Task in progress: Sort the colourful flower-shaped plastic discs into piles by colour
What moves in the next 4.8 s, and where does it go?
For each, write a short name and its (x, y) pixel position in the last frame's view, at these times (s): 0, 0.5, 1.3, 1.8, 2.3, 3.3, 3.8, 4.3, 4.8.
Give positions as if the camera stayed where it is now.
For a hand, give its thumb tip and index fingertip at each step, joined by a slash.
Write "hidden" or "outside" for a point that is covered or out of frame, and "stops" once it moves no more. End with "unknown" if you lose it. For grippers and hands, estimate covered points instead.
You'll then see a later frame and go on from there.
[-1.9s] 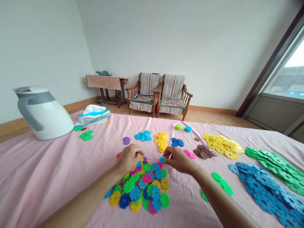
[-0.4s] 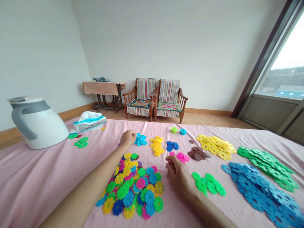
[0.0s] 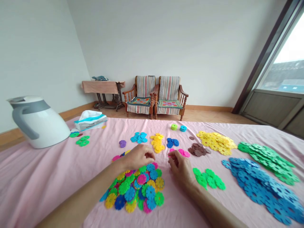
light blue flower disc: hidden (155, 166) (136, 136) hidden hidden hidden hidden hidden hidden
light blue flower disc: (151, 168) (151, 168) (151, 168) (151, 168) (150, 166) (134, 139) (134, 139) hidden hidden
light blue flower disc: hidden hidden hidden hidden hidden (151, 168) (151, 166) (139, 136) hidden
left hand: (152, 161)/(155, 161) (153, 178)/(157, 172) (138, 139)/(138, 136) (148, 153)/(150, 153) (150, 171)/(155, 167) (149, 155)/(151, 155) (150, 171)/(154, 165) (140, 141)/(141, 139) (138, 149)/(138, 148)

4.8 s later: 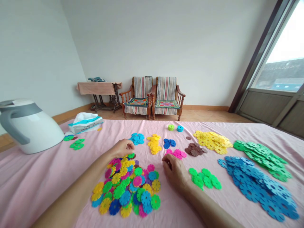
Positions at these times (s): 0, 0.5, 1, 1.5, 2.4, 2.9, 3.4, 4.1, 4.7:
green flower disc: (131, 156) (132, 156) (160, 162) (192, 172) hidden hidden hidden hidden hidden
green flower disc: (156, 175) (156, 175) (156, 175) (156, 175) (157, 173) (190, 176) hidden hidden hidden
light blue flower disc: (152, 176) (152, 176) (152, 176) (152, 176) (152, 176) (152, 176) (152, 176) (165, 156) (171, 152)
left hand: (134, 151)/(134, 150) (133, 155)/(133, 153) (158, 162)/(157, 159) (139, 161)/(139, 163) (137, 162)/(138, 165) (137, 162)/(138, 166) (136, 176)/(144, 171) (140, 165)/(143, 168) (166, 157)/(167, 153)
right hand: (166, 163)/(163, 164) (166, 163)/(164, 164) (162, 161)/(161, 161) (192, 168)/(197, 175) (158, 178)/(155, 173) (187, 172)/(193, 179) (162, 172)/(154, 168) (170, 155)/(167, 158) (175, 152)/(172, 153)

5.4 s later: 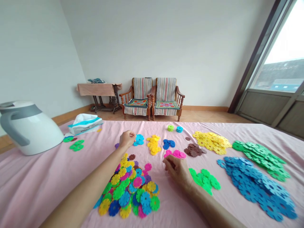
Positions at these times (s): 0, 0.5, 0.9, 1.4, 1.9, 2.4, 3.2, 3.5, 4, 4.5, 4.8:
light blue flower disc: (139, 172) (139, 172) (139, 172) (137, 173) (138, 149) hidden hidden hidden hidden hidden hidden
brown flower disc: hidden hidden hidden hidden (139, 170) (139, 170) (139, 171) (138, 171) (149, 164) (177, 150) (191, 142)
left hand: (136, 137)/(136, 136) (136, 166)/(139, 165) (135, 177)/(140, 171) (136, 177)/(141, 172) (138, 149)/(138, 148) (137, 162)/(137, 161) (132, 171)/(139, 169) (132, 171)/(136, 168) (149, 163)/(148, 161) (145, 156)/(142, 159) (134, 154)/(132, 157)
right hand: (165, 161)/(166, 169) (165, 162)/(165, 169) (165, 162)/(165, 169) (164, 163)/(165, 170) (164, 163)/(165, 170) (164, 163)/(165, 171) (164, 163)/(165, 171) (165, 164)/(166, 172) (162, 165)/(160, 166) (179, 150)/(177, 151) (195, 143)/(193, 143)

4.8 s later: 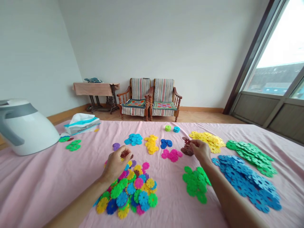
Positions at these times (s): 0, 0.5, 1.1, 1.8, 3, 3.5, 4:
brown flower disc: (137, 173) (137, 173) (135, 172) (186, 141) hidden hidden hidden
brown flower disc: (131, 156) hidden hidden hidden (133, 160) (155, 155) (185, 143)
left hand: (132, 154)/(130, 156) (131, 158)/(131, 160) (130, 159)/(131, 161) (130, 159)/(131, 161) (131, 160)/(131, 158) (136, 160)/(136, 162) (126, 153)/(126, 155)
right hand: (191, 143)/(190, 143) (171, 151)/(168, 151) (139, 175)/(134, 173) (189, 141)/(189, 141) (156, 160)/(153, 163) (159, 153)/(158, 155) (187, 140)/(187, 139)

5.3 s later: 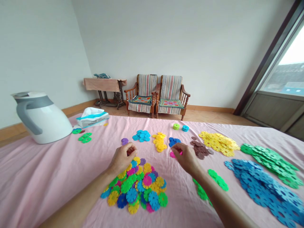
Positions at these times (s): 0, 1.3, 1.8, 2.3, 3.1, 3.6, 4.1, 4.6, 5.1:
pink flower disc: (147, 181) (182, 154) hidden hidden hidden hidden hidden hidden hidden
light blue flower disc: (152, 177) (152, 177) (152, 177) (152, 178) (150, 181) (153, 169) (145, 152) hidden hidden
yellow flower disc: (137, 160) (137, 160) (137, 160) (137, 160) (137, 160) (137, 160) (137, 160) (137, 160) (141, 152)
left hand: (137, 151)/(136, 153) (137, 152)/(136, 154) (137, 152)/(136, 154) (137, 152)/(137, 154) (137, 152)/(136, 154) (144, 157)/(144, 160) (144, 152)/(142, 155) (136, 137)/(136, 137) (135, 156)/(137, 153)
right hand: (174, 149)/(172, 153) (184, 150)/(188, 157) (153, 181)/(153, 174) (154, 182)/(153, 177) (160, 179)/(153, 171) (158, 174)/(155, 171) (161, 157)/(162, 157) (162, 160)/(160, 159) (162, 161)/(160, 162)

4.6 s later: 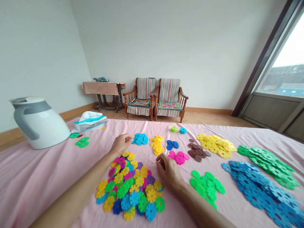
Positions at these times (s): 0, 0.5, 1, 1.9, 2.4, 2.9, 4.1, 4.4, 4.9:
yellow flower disc: (132, 156) (135, 156) (138, 156) hidden hidden hidden hidden hidden hidden
yellow flower disc: hidden hidden (142, 161) (142, 161) (144, 160) (153, 148) hidden hidden hidden
left hand: (133, 140)/(134, 140) (133, 159)/(134, 157) (139, 158)/(141, 156) (150, 146)/(151, 145) (145, 163)/(144, 161) (152, 147)/(152, 150) (131, 167)/(133, 161) (130, 168)/(132, 160) (134, 157)/(134, 157)

